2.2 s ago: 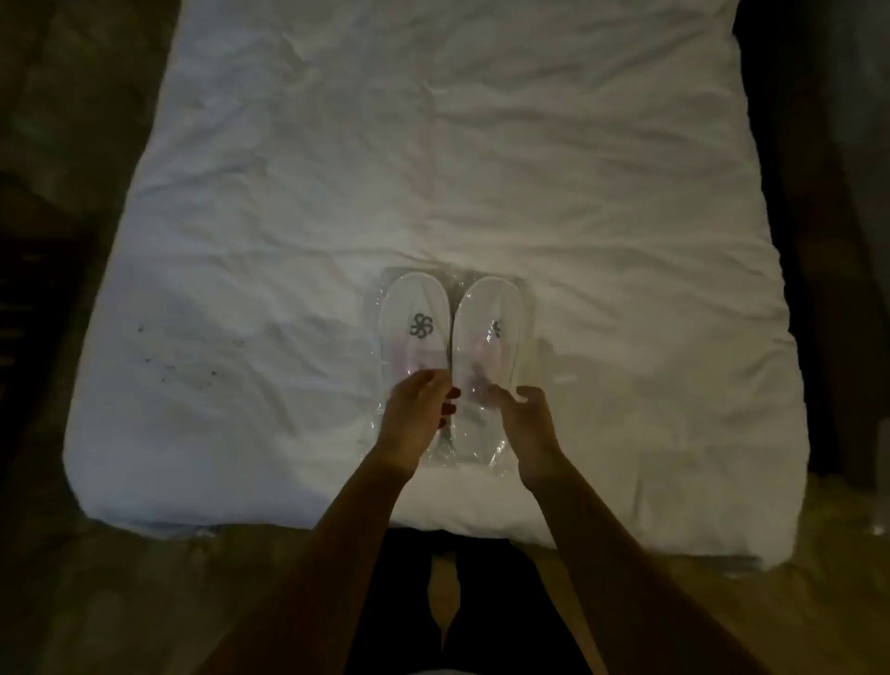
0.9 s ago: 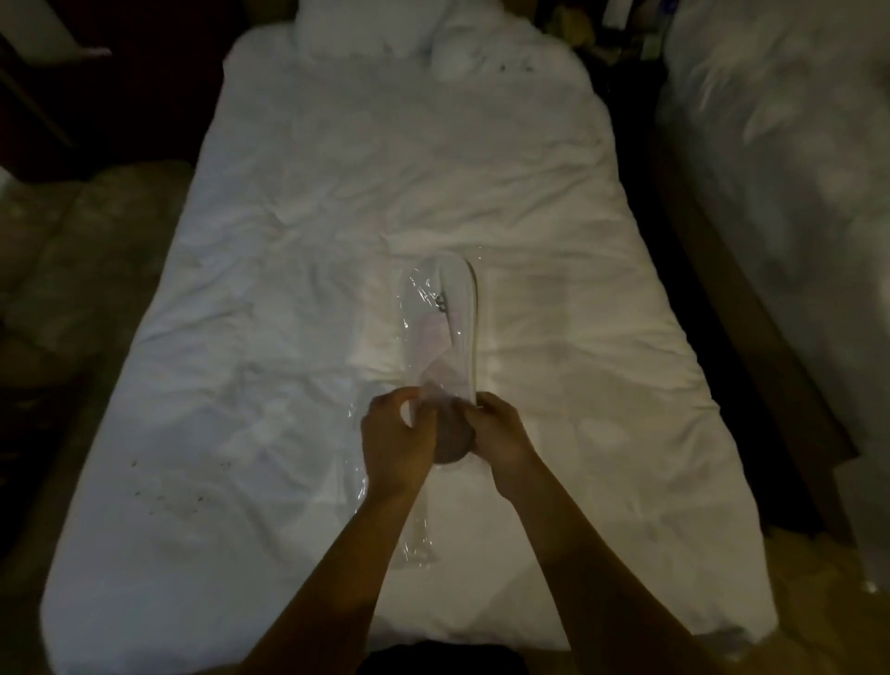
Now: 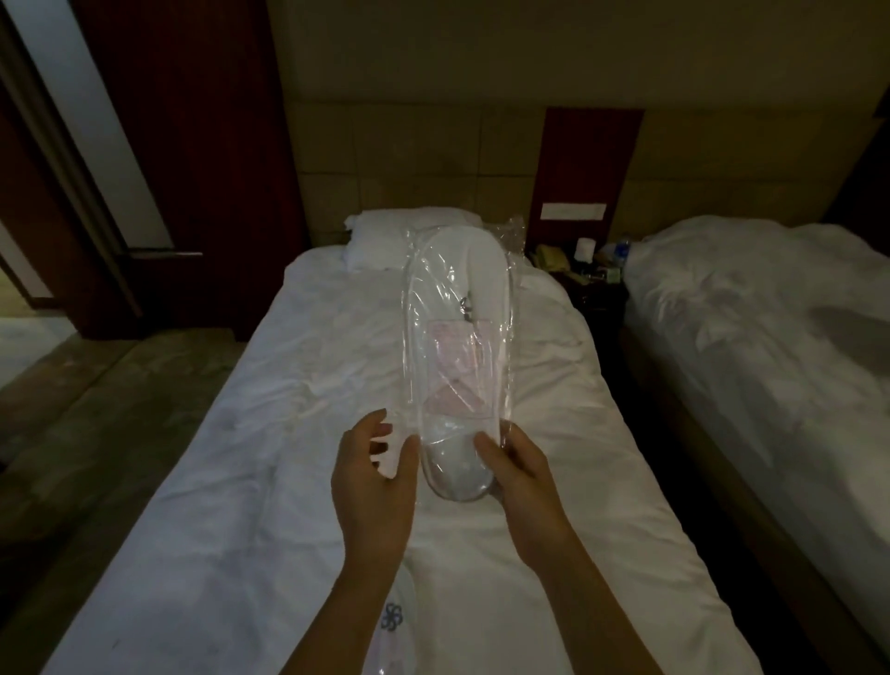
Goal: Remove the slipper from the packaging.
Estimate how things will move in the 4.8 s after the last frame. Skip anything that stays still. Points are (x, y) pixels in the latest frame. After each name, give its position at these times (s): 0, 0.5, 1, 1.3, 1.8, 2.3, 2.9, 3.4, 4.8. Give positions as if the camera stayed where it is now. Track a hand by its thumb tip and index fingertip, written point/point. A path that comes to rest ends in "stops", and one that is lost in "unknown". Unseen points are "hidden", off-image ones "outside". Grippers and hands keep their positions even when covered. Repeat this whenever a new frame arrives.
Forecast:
white slipper with grey logo: (459, 362) (431, 294) hidden hidden hidden hidden hidden hidden hidden
white slipper with grey logo: hidden (456, 294) (418, 279) (417, 297) (436, 280) (458, 286) (467, 274) (405, 276) (401, 322)
clear plastic slipper bag: (459, 356) (440, 291) (415, 276) (414, 297) (434, 277) (457, 283) (465, 272) (402, 276) (395, 324)
left hand: (415, 435)/(388, 409) (467, 386)/(442, 363) (428, 367)/(427, 353) (411, 367)/(414, 351) (416, 357)/(423, 338) (427, 369)/(432, 349) (432, 356)/(434, 333) (398, 346)/(402, 325) (405, 374)/(408, 361)
right hand: (477, 437)/(469, 438) (447, 409)/(460, 373) (413, 440)/(430, 373) (425, 428)/(426, 390) (421, 433)/(415, 423) (421, 473)/(416, 441) (399, 498)/(396, 482) (430, 447)/(415, 449) (464, 460)/(474, 409)

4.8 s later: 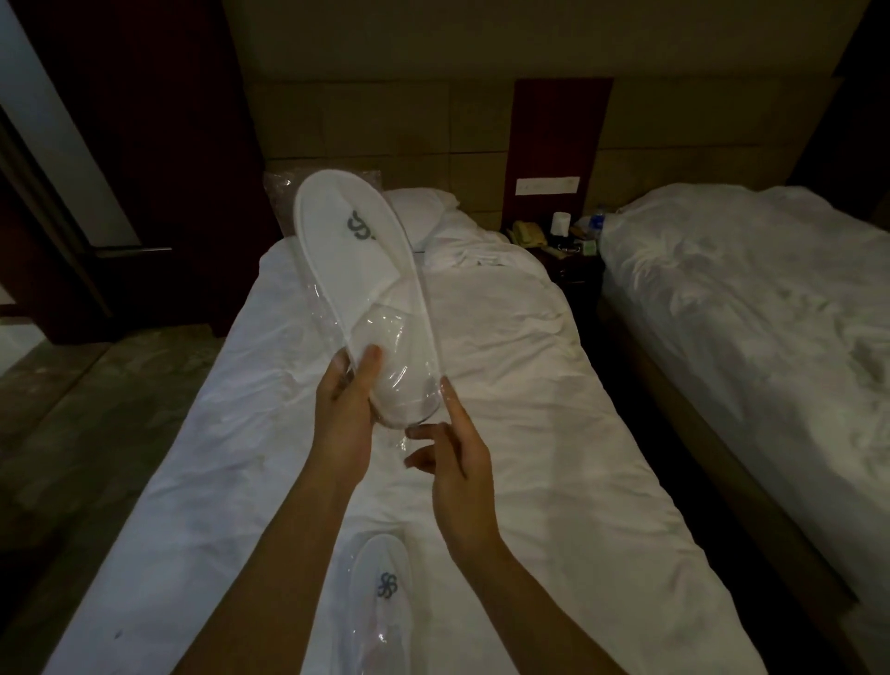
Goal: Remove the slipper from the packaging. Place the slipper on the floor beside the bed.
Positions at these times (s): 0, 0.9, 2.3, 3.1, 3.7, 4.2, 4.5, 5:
white slipper with grey logo: (370, 298) (457, 355) (487, 630) outside (720, 643) (813, 603) (824, 589) (836, 559)
clear plastic slipper bag: (364, 301) (444, 357) (433, 505) (454, 620) (467, 605) stops
left hand: (377, 348)/(380, 336) (445, 382)/(438, 383) (454, 535)/(453, 536) (430, 627)/(438, 617) (522, 603)/(488, 616) (821, 643)/(810, 642) (832, 634)/(839, 638) (837, 591)/(854, 612)
right hand: (440, 427)/(446, 377) (477, 449)/(477, 447) outside outside outside outside outside (854, 571)/(842, 581)

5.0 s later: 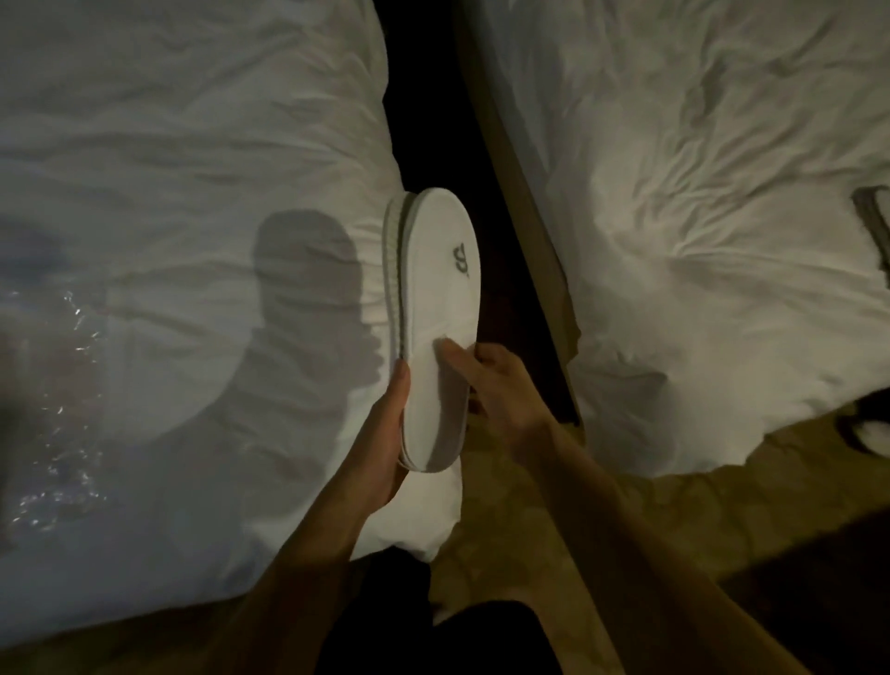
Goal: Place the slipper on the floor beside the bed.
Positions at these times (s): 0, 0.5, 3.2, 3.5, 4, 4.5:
white slipper with grey logo: (395, 306) (460, 357) (449, 417) (458, 402) (475, 407) (472, 418)
white slipper with grey logo: (438, 328) (510, 354) (483, 434) (477, 433) (466, 438) (449, 433)
left hand: (410, 368)/(443, 386) (486, 384)/(471, 381) (468, 455)/(462, 467) (437, 450)/(429, 446) (458, 427)/(430, 420) (475, 475)/(457, 448)
right hand: (442, 342)/(444, 353) (512, 374)/(525, 365) (461, 396)/(474, 369) (489, 391)/(504, 372) (495, 429)/(510, 421) (480, 450)/(500, 420)

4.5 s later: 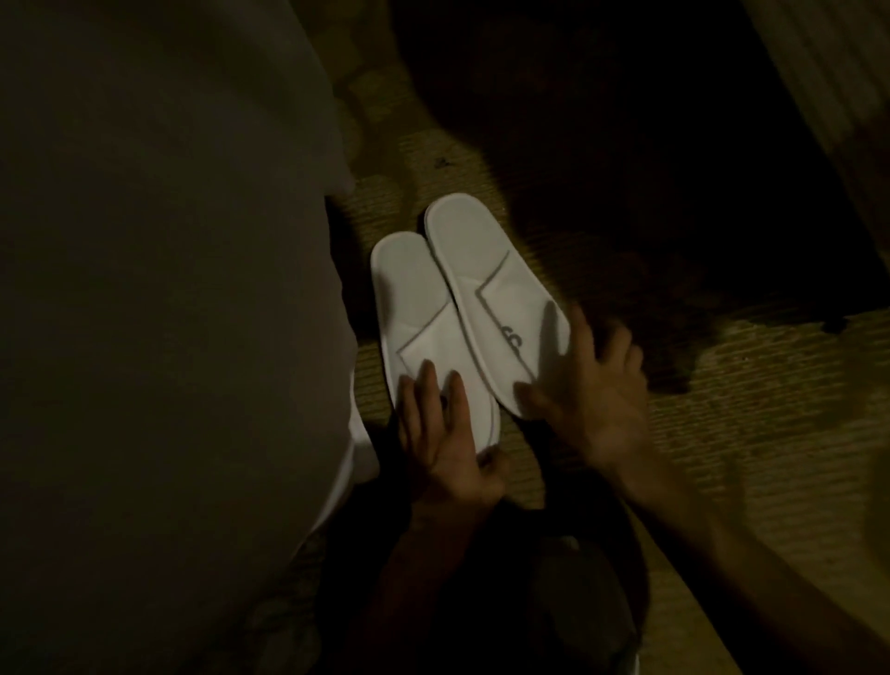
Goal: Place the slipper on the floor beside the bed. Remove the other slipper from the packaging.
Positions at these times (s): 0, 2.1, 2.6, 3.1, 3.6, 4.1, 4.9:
white slipper with grey logo: (494, 301) (411, 288) (396, 234) (396, 234) hidden hidden hidden
white slipper with grey logo: (430, 341) (361, 299) hidden hidden hidden hidden hidden
left hand: (498, 457)/(456, 384) (416, 389)/(371, 356) (405, 301)/(400, 276) unknown
right hand: (513, 387)/(576, 303) (403, 372)/(422, 319) (415, 280)/(433, 263) unknown

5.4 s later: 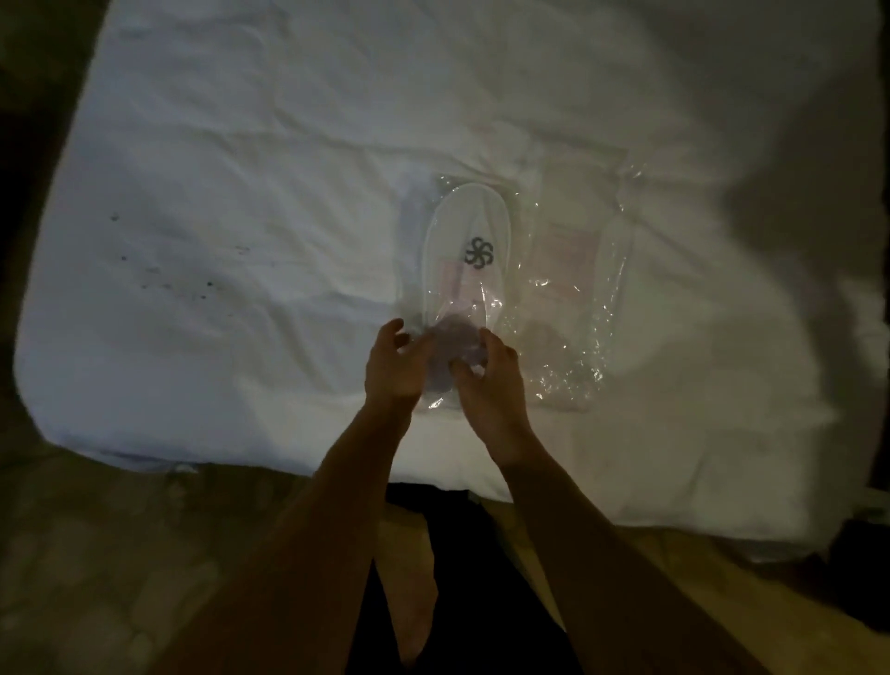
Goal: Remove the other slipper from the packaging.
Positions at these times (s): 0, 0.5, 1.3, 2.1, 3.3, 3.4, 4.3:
white slipper with flower logo: (463, 285) (424, 260) hidden hidden hidden hidden hidden
white slipper with flower logo: hidden (439, 260) outside hidden hidden hidden outside
clear plastic slipper bag: (463, 290) (432, 258) outside hidden hidden hidden outside
left hand: (436, 331)/(421, 328) (412, 302)/(417, 296) outside unknown
right hand: (450, 359)/(468, 327) (414, 295)/(402, 309) outside unknown

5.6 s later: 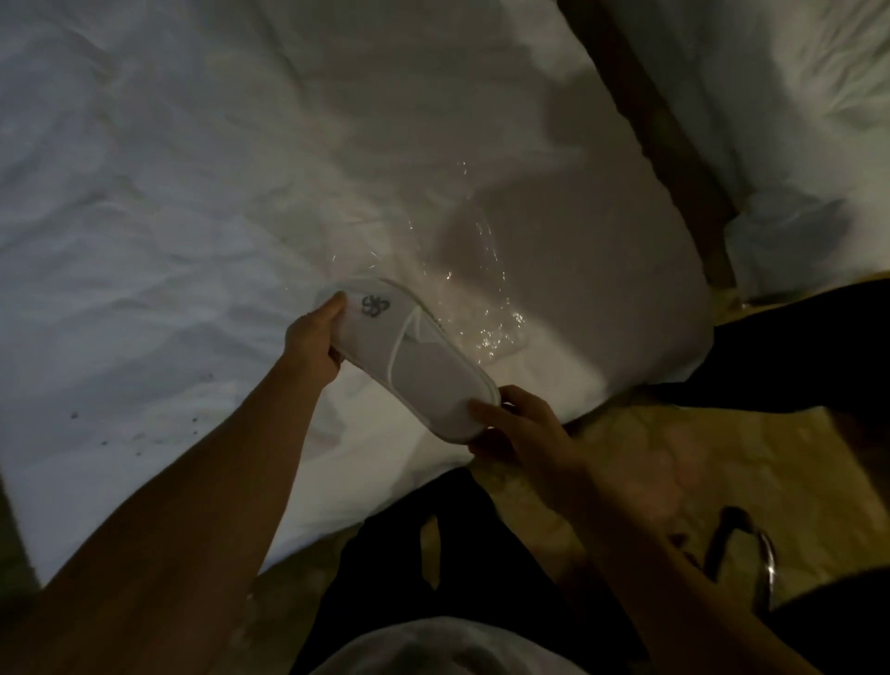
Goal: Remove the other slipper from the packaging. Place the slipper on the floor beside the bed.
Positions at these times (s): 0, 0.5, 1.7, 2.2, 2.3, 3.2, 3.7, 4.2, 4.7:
white slipper with flower logo: (413, 359) (482, 374) (291, 250) (23, 458) outside outside outside outside outside
clear plastic slipper bag: (341, 285) (312, 263) (393, 289) (393, 289) (393, 289) hidden hidden hidden hidden
left hand: (349, 296)/(344, 307) (350, 322)/(351, 319) (233, 290)/(321, 260) outside/(102, 429) outside/(73, 500) outside outside outside outside
right hand: (469, 401)/(470, 403) (575, 408)/(566, 401) (396, 337)/(391, 326) (186, 499)/(217, 493) (112, 538)/(170, 504) outside outside outside outside

